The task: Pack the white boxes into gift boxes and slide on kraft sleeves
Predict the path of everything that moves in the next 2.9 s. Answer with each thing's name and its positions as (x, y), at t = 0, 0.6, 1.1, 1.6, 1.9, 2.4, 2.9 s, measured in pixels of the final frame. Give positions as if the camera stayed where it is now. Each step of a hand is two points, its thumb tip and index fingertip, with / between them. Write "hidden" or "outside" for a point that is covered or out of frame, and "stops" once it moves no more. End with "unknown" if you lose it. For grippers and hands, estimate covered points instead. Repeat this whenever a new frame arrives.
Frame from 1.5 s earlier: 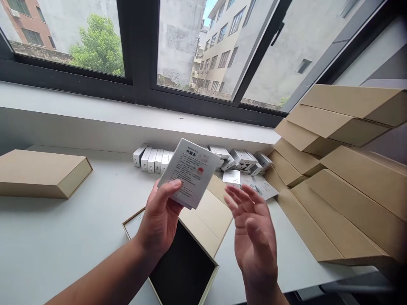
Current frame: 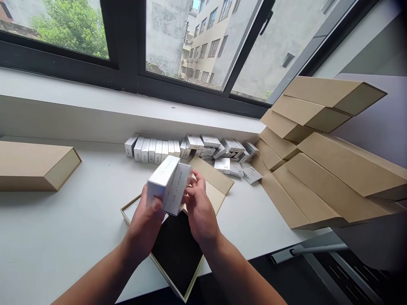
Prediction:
kraft gift box with black lining: (178, 241) (178, 241) (174, 225) (175, 225) (175, 229) (178, 223) (180, 223)
small white box: (163, 180) (193, 217) (174, 238) (181, 248) (186, 248) (186, 248) hidden
small white box: (177, 188) (214, 216) (171, 254) (168, 233) (168, 233) (168, 233) hidden
left hand: (161, 196)/(167, 178) (172, 238)/(179, 191) (161, 193)/(153, 178) (162, 191)/(158, 196) (153, 191)/(157, 198) (131, 221)/(141, 198) (141, 235)/(140, 201)
right hand: (186, 184)/(186, 171) (216, 225)/(191, 173) (181, 257)/(175, 235) (185, 264)/(182, 213) (209, 179)/(218, 170) (229, 172)/(234, 176) (197, 261)/(214, 206)

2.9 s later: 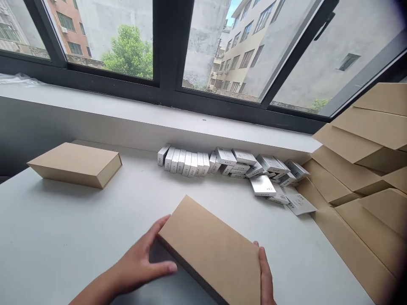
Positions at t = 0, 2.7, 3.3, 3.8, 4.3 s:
kraft gift box with black lining: (211, 250) (91, 147) stops
kraft gift box with black lining: (397, 180) hidden (222, 239) (212, 246) (232, 260)
left hand: (169, 252)/(168, 213) (180, 214)/(183, 192) (197, 225)/(187, 195) (185, 200)/(174, 206) (194, 186)/(196, 168)

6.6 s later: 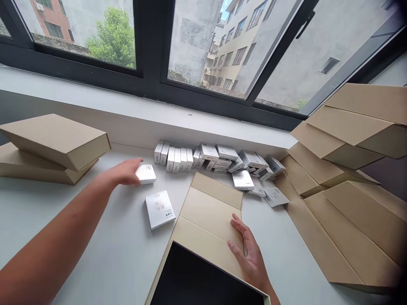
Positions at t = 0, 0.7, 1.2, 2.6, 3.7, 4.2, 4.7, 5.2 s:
kraft gift box with black lining: (207, 263) (202, 257) (211, 238) (187, 242) (175, 265) stops
small white box: (145, 174) (170, 201) hidden (152, 240) stops
small white box: (160, 209) (167, 214) hidden hidden hidden hidden hidden hidden
small white box: (158, 152) (158, 152) (158, 152) (158, 150) (180, 166) (227, 171) (205, 169) (250, 187)
small white box: (165, 154) (165, 154) (165, 154) (164, 151) (161, 170) (178, 166) (185, 175) (181, 178)
left hand: (135, 185)/(141, 166) (150, 212)/(163, 199) outside/(213, 289) (165, 159)/(163, 151) (187, 190)/(163, 162) (188, 177)/(176, 161) (185, 172)/(188, 158) (179, 195)/(185, 156)
right hand: (230, 238)/(231, 221) (230, 238)/(230, 223) (231, 236)/(232, 224) (225, 234)/(227, 222) (173, 187)/(195, 151) (208, 186)/(225, 172) (193, 198)/(210, 157) (209, 201)/(235, 153)

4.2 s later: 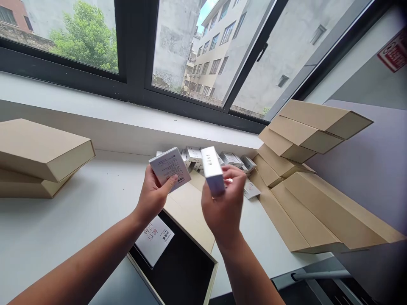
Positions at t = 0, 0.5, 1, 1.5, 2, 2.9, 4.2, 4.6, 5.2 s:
kraft gift box with black lining: (178, 250) (178, 250) (178, 250) (178, 250) (178, 250) (176, 239) (177, 241) (169, 207) outside
small white box: (212, 170) (195, 170) (229, 181) (195, 188) (176, 253) (181, 267) hidden hidden hidden
small white box: (170, 169) (179, 176) (175, 180) (181, 188) (166, 244) (171, 268) hidden hidden hidden
left hand: (180, 178)/(168, 165) (179, 174)/(179, 161) (173, 196)/(176, 160) (178, 213)/(185, 174) (166, 197)/(165, 181) (171, 204)/(169, 185) (132, 245)/(171, 208) (128, 177)/(152, 185) (128, 183)/(155, 186)
right hand: (198, 184)/(211, 172) (188, 195)/(198, 160) (200, 197)/(218, 155) (178, 212)/(184, 175) (179, 280)/(172, 238) (171, 294)/(173, 248) (201, 301)/(216, 222) (194, 227)/(210, 190) (14, 157)/(56, 118)

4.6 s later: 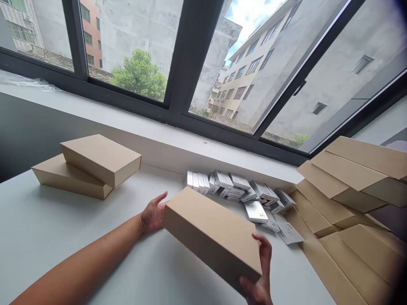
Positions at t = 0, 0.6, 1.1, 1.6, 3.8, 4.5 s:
kraft gift box with black lining: (213, 237) (108, 144) (155, 152) stops
kraft gift box with black lining: (375, 252) (375, 252) (375, 252) outside (200, 229) (211, 242)
left hand: (169, 194)/(186, 206) (171, 201)/(192, 209) (175, 211)/(193, 223) (172, 198)/(191, 218) (185, 179)/(184, 174) (185, 178)/(175, 164)
right hand: (237, 268)/(251, 227) (105, 167)/(130, 139) outside outside outside/(220, 238) (256, 229)/(246, 225)

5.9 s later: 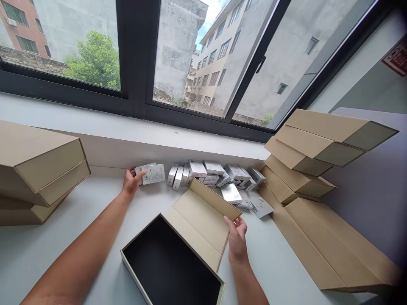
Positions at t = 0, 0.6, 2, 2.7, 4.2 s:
kraft gift box with black lining: (181, 254) (189, 292) (179, 260) (195, 275) (195, 275)
pair of small white boxes: (150, 174) (202, 220) (182, 302) (204, 290) outside
pair of small white boxes: (176, 176) (176, 176) (176, 176) (176, 176) (206, 209)
left hand: (147, 171)/(138, 168) (177, 218)/(196, 214) (147, 257)/(146, 259) (178, 196)/(168, 176) (212, 253)/(195, 179)
right hand: (227, 215)/(235, 215) (222, 231)/(249, 213) outside/(188, 278) outside/(186, 266) (220, 232)/(220, 191)

